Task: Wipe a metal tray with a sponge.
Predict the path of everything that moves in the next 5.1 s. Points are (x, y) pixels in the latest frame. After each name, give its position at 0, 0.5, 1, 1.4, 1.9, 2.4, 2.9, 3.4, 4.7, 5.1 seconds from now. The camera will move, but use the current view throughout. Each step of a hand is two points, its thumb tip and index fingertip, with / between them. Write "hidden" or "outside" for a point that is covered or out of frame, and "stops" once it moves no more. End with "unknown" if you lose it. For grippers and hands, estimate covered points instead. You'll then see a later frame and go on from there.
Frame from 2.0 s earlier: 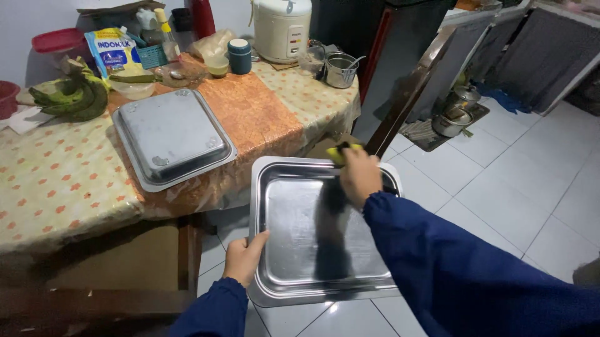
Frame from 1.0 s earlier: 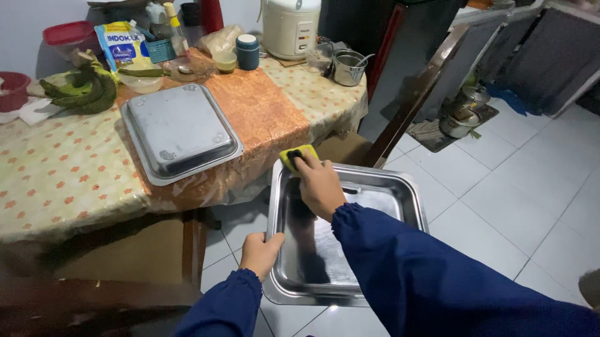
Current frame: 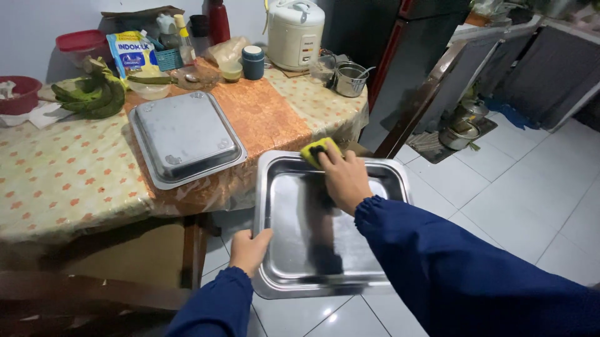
shiny rectangular metal tray: (330, 225) (309, 220) (267, 191) (289, 207) (284, 199) (284, 200) (300, 206) (293, 206) (288, 197) (292, 191)
yellow sponge with black cloth: (320, 153) (370, 165) (359, 200) (365, 179) (358, 185) (354, 200) (362, 187) (351, 244) (339, 226) (277, 240)
left hand: (269, 232)/(267, 246) (244, 232)/(247, 239) (212, 215)/(214, 222) (224, 221)/(226, 225) (223, 216)/(224, 218) (221, 215)/(222, 218) (239, 214)/(239, 220) (236, 216)/(234, 227) (239, 222)/(239, 228) (248, 218)/(246, 226)
right hand: (331, 173)/(322, 154) (379, 187)/(371, 171) (376, 223)/(361, 204) (374, 200)/(366, 181) (371, 209)/(361, 192) (367, 221)/(353, 206) (375, 206)/(360, 198) (367, 258)/(354, 251) (345, 236)/(342, 228) (285, 252)/(281, 246)

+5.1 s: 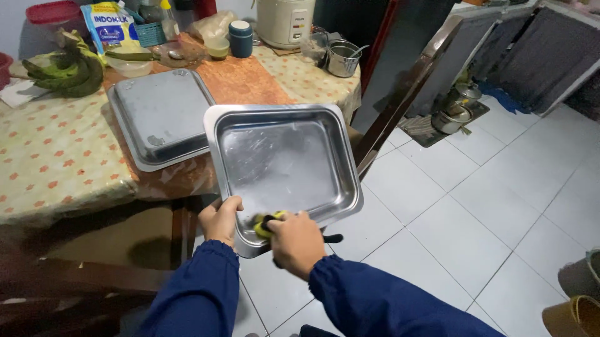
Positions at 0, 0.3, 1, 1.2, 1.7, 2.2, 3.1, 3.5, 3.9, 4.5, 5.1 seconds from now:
shiny rectangular metal tray: (283, 175) (277, 166) (270, 165) (255, 153) (259, 169) (270, 178) (280, 186) (292, 186) (284, 189) (296, 186) (296, 166)
yellow sponge with black cloth: (268, 224) (265, 225) (280, 216) (263, 225) (306, 195) (331, 192) (371, 176) (333, 219) (359, 205) (313, 226) (377, 181)
left hand: (238, 203)/(237, 210) (233, 210)/(234, 213) (234, 211)/(232, 217) (231, 207)/(230, 206) (227, 223)/(222, 223) (235, 225)/(231, 225) (245, 228)/(239, 226) (249, 217)/(242, 225) (237, 215)/(239, 221) (251, 211)/(248, 216) (267, 208)/(263, 207)
right hand: (277, 236)/(273, 229) (279, 238)/(269, 230) (287, 242)/(281, 219) (269, 267)/(260, 229) (314, 221)/(301, 200) (336, 211)/(330, 190) (376, 193)/(371, 174) (341, 235)/(334, 219) (374, 222)/(358, 209) (329, 245)/(317, 224) (368, 194)/(378, 180)

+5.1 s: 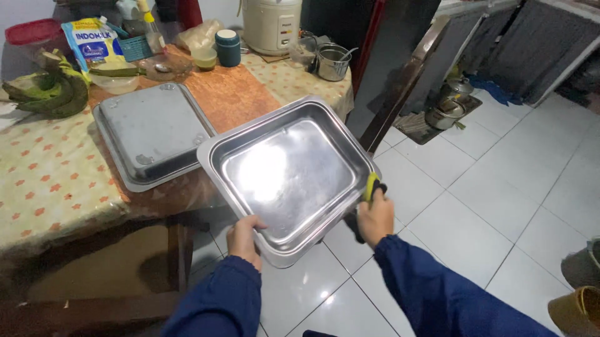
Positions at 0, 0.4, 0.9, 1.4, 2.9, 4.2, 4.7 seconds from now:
shiny rectangular metal tray: (289, 178) (293, 151) (290, 163) (298, 183) (251, 172) (256, 164) (266, 178)
yellow sponge with black cloth: (373, 188) (323, 239) (334, 235) (377, 229) (321, 203) (268, 237) (314, 222)
left hand: (261, 223)/(257, 222) (264, 209)/(262, 207) (269, 216)/(266, 215) (199, 183)/(230, 194) (222, 211)/(223, 216) (238, 210)/(237, 211) (240, 220)/(236, 227)
right hand: (364, 202)/(374, 187) (331, 213)/(322, 213) (330, 199)/(329, 208) (360, 200)/(358, 209) (333, 226)/(319, 209) (284, 243)/(274, 236) (330, 227)/(314, 220)

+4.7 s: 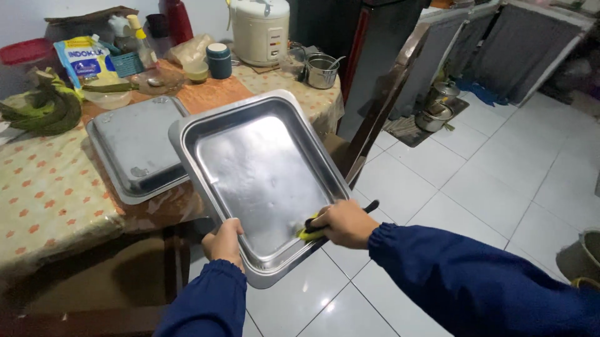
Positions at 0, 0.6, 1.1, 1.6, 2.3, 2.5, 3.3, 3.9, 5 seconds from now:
shiny rectangular metal tray: (262, 185) (275, 194) (304, 204) (289, 203) (285, 205) (291, 201) (306, 205) (318, 211) (290, 191)
yellow sponge with black cloth: (312, 227) (274, 251) (273, 207) (286, 259) (310, 211) (270, 226) (270, 203) (280, 160) (274, 187)
left hand: (238, 228)/(235, 236) (245, 216)/(233, 227) (259, 213)/(258, 234) (247, 217)/(242, 232) (250, 237)/(245, 247) (254, 231)/(252, 239) (269, 235)/(268, 247) (277, 236)/(277, 245) (262, 212)/(260, 220)
right hand: (327, 232)/(311, 225) (285, 257)/(280, 249) (280, 215)/(271, 206) (307, 269)/(293, 270) (319, 213)/(318, 207) (284, 241)/(276, 227) (284, 221)/(273, 199) (293, 181)/(278, 164) (284, 197)/(278, 182)

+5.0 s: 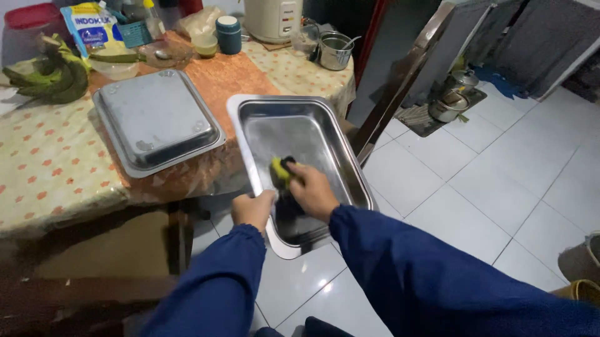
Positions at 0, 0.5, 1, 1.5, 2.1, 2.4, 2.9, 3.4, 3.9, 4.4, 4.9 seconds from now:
shiny rectangular metal tray: (298, 174) (312, 195) (324, 207) (317, 212) (277, 209) (302, 219) (290, 208) (300, 217) (283, 211) (289, 219) (267, 200)
yellow sponge with black cloth: (282, 169) (311, 176) (352, 229) (358, 256) (378, 229) (319, 176) (270, 219) (294, 175) (262, 213) (276, 158) (255, 213)
left hand: (269, 194)/(267, 201) (297, 225)/(285, 223) (237, 207)/(238, 231) (239, 219)/(255, 216) (211, 191)/(234, 193) (229, 196)/(247, 198) (210, 194)/(218, 203) (221, 196)/(247, 196) (235, 185)/(259, 192) (260, 187)/(275, 201) (225, 171)/(255, 169)
right hand: (293, 180)/(287, 164) (298, 165)/(301, 168) (372, 201)/(364, 200) (377, 226)/(363, 218) (377, 225)/(384, 224) (323, 188)/(328, 171) (290, 243)/(270, 227) (301, 193)/(293, 172) (270, 247)/(255, 231) (283, 173)/(275, 155) (260, 247)/(246, 230)

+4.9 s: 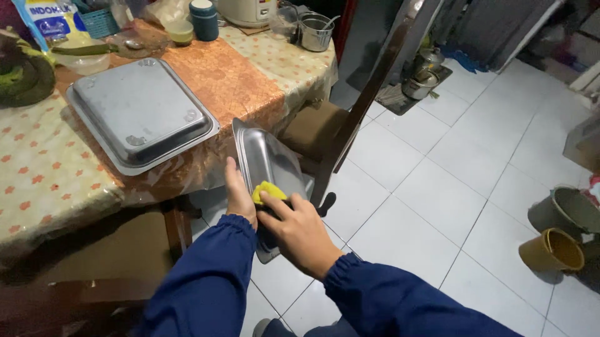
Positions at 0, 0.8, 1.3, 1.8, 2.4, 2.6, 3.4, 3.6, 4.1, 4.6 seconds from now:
shiny rectangular metal tray: (272, 185) (267, 183) (275, 177) (283, 175) (271, 172) (283, 177) (293, 176) (294, 182) (304, 196) (330, 210)
yellow sponge with black cloth: (268, 197) (272, 193) (286, 216) (335, 181) (288, 222) (324, 195) (292, 208) (326, 194) (334, 173) (305, 171)
left hand: (227, 159)/(257, 155) (226, 164)/(248, 159) (207, 204)/(228, 203) (212, 205)/(235, 196) (203, 211)/(226, 202) (214, 200)/(236, 193) (216, 181)/(240, 175) (214, 179)/(237, 175) (229, 173)/(253, 175) (254, 175)/(277, 186)
right hand: (276, 231)/(261, 215) (275, 225)/(262, 210) (298, 242)/(286, 233) (338, 201)/(335, 188) (297, 248)/(290, 231) (331, 212)/(327, 198) (299, 237)/(291, 218) (335, 214)/(328, 198) (331, 188)/(334, 168) (304, 190)/(305, 175)

